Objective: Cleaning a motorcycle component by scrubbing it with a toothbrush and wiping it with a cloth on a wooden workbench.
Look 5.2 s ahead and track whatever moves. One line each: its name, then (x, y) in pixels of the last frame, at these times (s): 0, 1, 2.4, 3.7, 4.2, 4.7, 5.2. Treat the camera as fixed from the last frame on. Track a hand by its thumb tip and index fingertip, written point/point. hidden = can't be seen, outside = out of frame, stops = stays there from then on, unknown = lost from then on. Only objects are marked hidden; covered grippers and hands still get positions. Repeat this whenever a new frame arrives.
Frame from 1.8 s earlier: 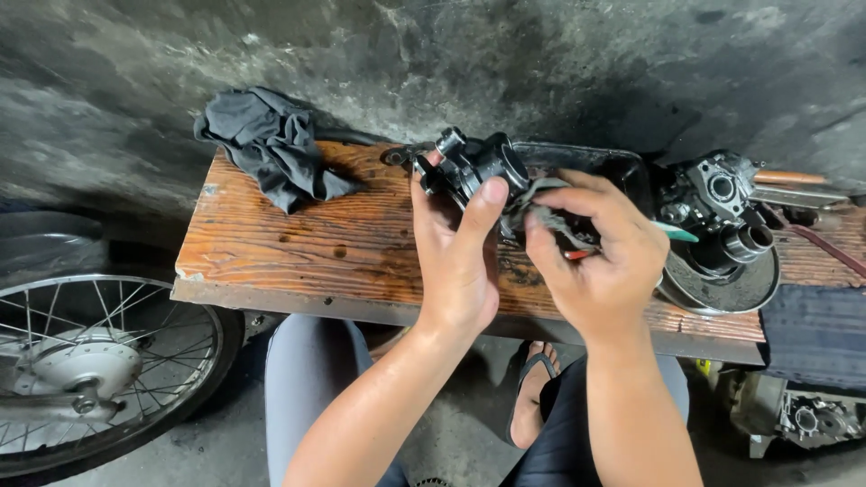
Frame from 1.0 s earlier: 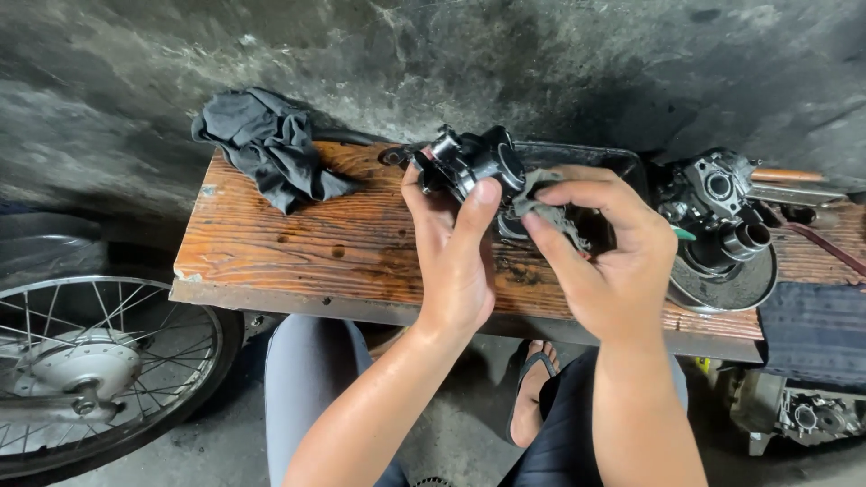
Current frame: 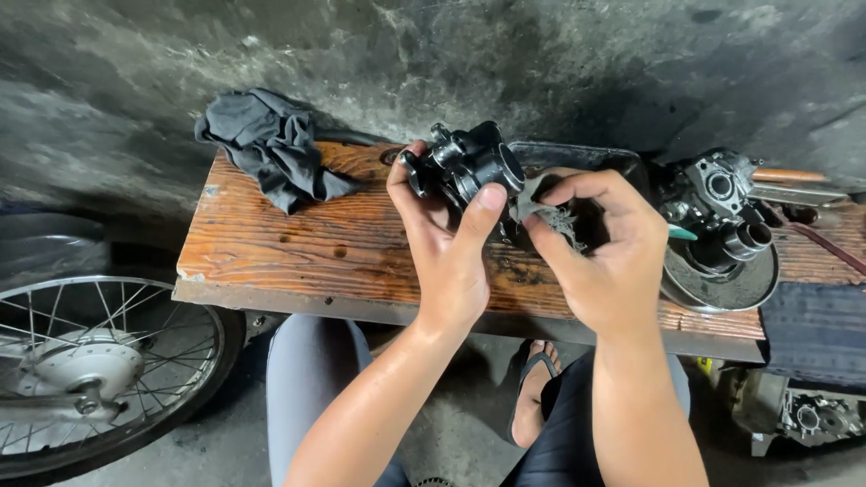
black metal brake caliper: (468, 169) (504, 186) (512, 190) (499, 186) (499, 186) (484, 178) (490, 185)
small light grey rag: (552, 211) (592, 206) (590, 227) (576, 248) (579, 233) (566, 212) (576, 210)
left hand: (490, 193)/(426, 153) (480, 177)/(484, 146) (489, 196)/(492, 129) (472, 197)/(479, 127) (476, 206)/(473, 138) (471, 198)/(453, 132) (464, 190)/(468, 135)
right hand: (533, 214)/(549, 204) (582, 193)/(594, 182) (554, 205)/(576, 210) (542, 241)/(535, 229) (548, 215)/(547, 200) (549, 208)/(527, 194) (558, 200)/(555, 187)

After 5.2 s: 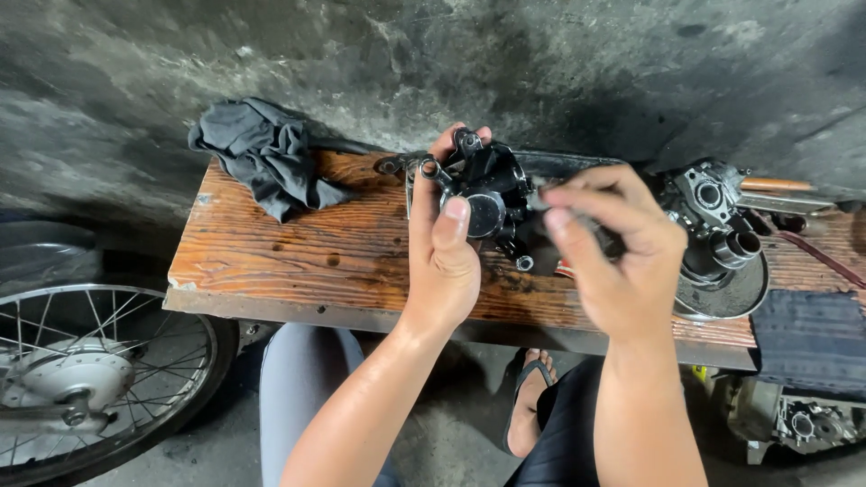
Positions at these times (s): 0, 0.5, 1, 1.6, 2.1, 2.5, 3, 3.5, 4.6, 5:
black metal brake caliper: (483, 193) (488, 192) (504, 204) (519, 215) (481, 199) (449, 184) (460, 185) (488, 202) (505, 168) (528, 177)
small light grey rag: (568, 219) (559, 236) (573, 217) (623, 182) (535, 193) (498, 217) (562, 227) (559, 198) (564, 184) (614, 184)
left hand: (457, 198)/(461, 144) (452, 192)/(470, 136) (466, 184)/(503, 142) (479, 187)/(525, 148) (434, 182)/(475, 148) (394, 178)/(448, 138) (398, 170)/(472, 137) (437, 183)/(472, 169) (501, 195)/(470, 147) (508, 216)/(476, 154)
right hand: (550, 209)/(548, 196) (538, 220)/(535, 214) (570, 203)/(565, 196) (630, 166)/(628, 152) (528, 214)/(538, 174) (496, 236)/(494, 222) (555, 231)/(563, 212) (558, 203)/(548, 184) (553, 206)/(585, 142) (620, 174)/(632, 154)

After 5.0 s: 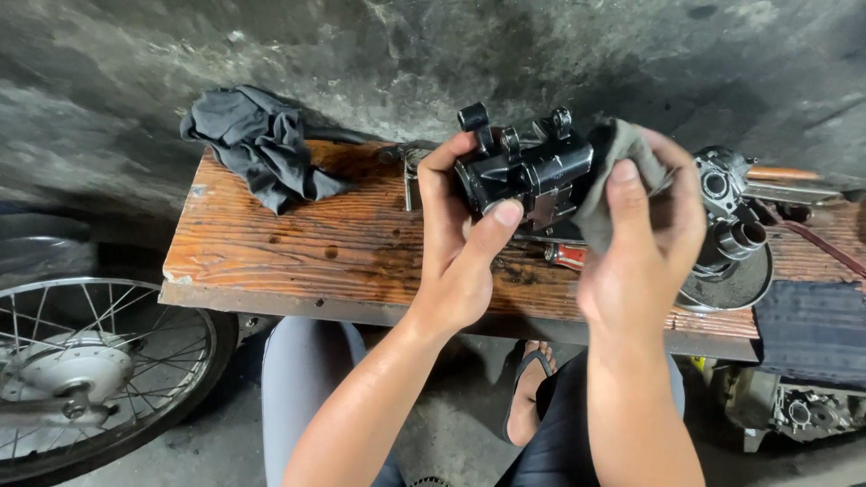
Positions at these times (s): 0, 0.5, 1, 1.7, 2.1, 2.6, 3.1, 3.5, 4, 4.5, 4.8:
black metal brake caliper: (528, 169) (523, 176) (507, 167) (504, 175) (520, 178) (564, 221) (539, 199) (537, 207) (549, 202) (530, 195) (524, 205)
small light grey rag: (616, 176) (591, 216) (620, 222) (584, 230) (644, 197) (632, 211) (612, 205) (615, 214) (618, 231) (656, 210) (643, 198)
left hand: (508, 209)/(474, 145) (540, 223)/(471, 155) (513, 214)/(452, 144) (515, 228)/(449, 161) (533, 230)/(468, 164) (564, 272)/(562, 192) (577, 240)/(532, 120) (562, 258)/(532, 130) (554, 253)/(528, 141) (506, 188)/(488, 128) (511, 188)/(477, 110)
right hand: (622, 165)/(634, 144) (574, 195)/(594, 172) (626, 210)/(613, 198) (565, 202)/(561, 218) (674, 185)/(642, 181) (619, 191)/(618, 175) (601, 189)/(609, 177) (588, 192)/(618, 194) (594, 215)/(635, 232) (694, 204)/(666, 184) (665, 189)/(679, 173)

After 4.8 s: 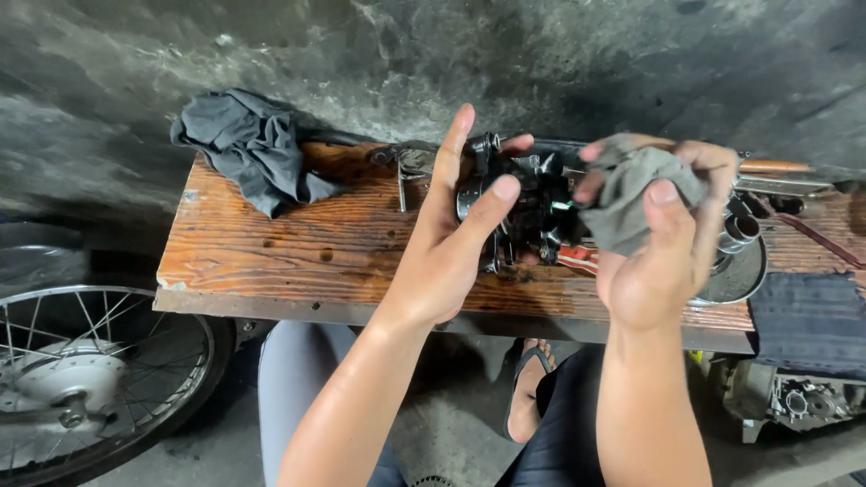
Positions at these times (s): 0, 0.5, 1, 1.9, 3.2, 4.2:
black metal brake caliper: (517, 203) (519, 223) (503, 199) (504, 183) (446, 179) (454, 176)
small light grey rag: (636, 193) (573, 221) (635, 188) (564, 178) (477, 205) (494, 205)
left hand: (503, 186)/(468, 108) (521, 196)/(497, 121) (488, 189)/(486, 127) (510, 196)/(482, 135) (463, 187)/(415, 160) (486, 194)/(433, 140)
right hand: (658, 184)/(672, 168) (538, 215)/(556, 192) (653, 165)/(678, 157) (549, 193)/(569, 196) (497, 241)/(497, 235) (510, 228)/(519, 233)

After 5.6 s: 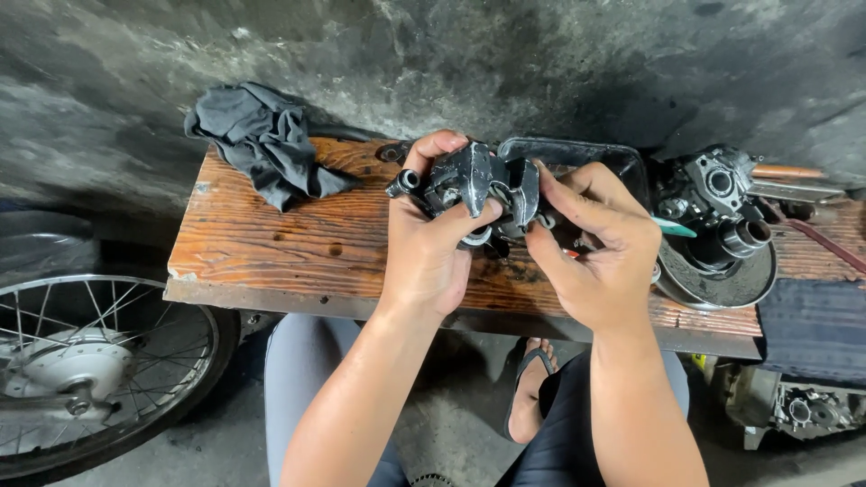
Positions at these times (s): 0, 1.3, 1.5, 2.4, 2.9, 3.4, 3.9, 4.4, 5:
black metal brake caliper: (472, 188) (492, 178) (504, 169) (525, 177) (517, 218) (530, 237) (578, 199) (578, 190) (561, 185)
small light grey rag: (506, 206) (548, 230) (540, 221) (545, 219) (551, 181) (569, 196) (652, 193) (678, 173) (608, 189)
left hand: (498, 201)/(461, 153) (448, 185)/(484, 125) (468, 204)/(504, 120) (500, 214)/(507, 126) (526, 232)/(507, 125) (554, 272)/(534, 159) (593, 271)/(564, 150) (582, 278)/(556, 133) (585, 247)/(558, 148)
right hand: (532, 214)/(537, 174) (566, 245)/(589, 217) (510, 228)/(543, 193) (522, 235)/(528, 219) (557, 221)/(544, 204) (570, 226)/(574, 197) (643, 227)/(660, 212) (677, 198)/(695, 175) (615, 206)/(610, 156)

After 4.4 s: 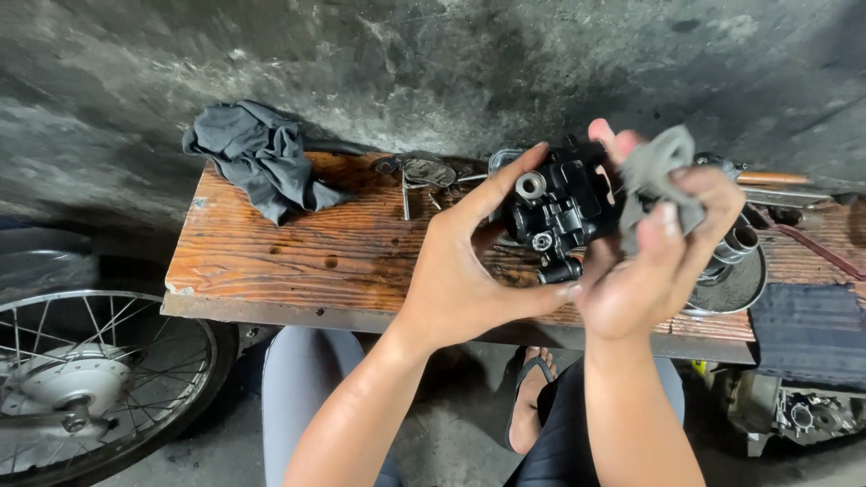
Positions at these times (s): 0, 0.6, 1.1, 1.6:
black metal brake caliper: (564, 200) (549, 195) (532, 212) (549, 196)
small light grey rag: (659, 183) (595, 199) (574, 194) (643, 166)
left hand: (571, 286)/(541, 145) (575, 256)/(544, 160) (558, 252)/(517, 157) (521, 257)/(520, 166)
right hand: (659, 207)/(675, 184) (602, 215)/(596, 166) (578, 209)/(568, 146) (647, 173)/(667, 134)

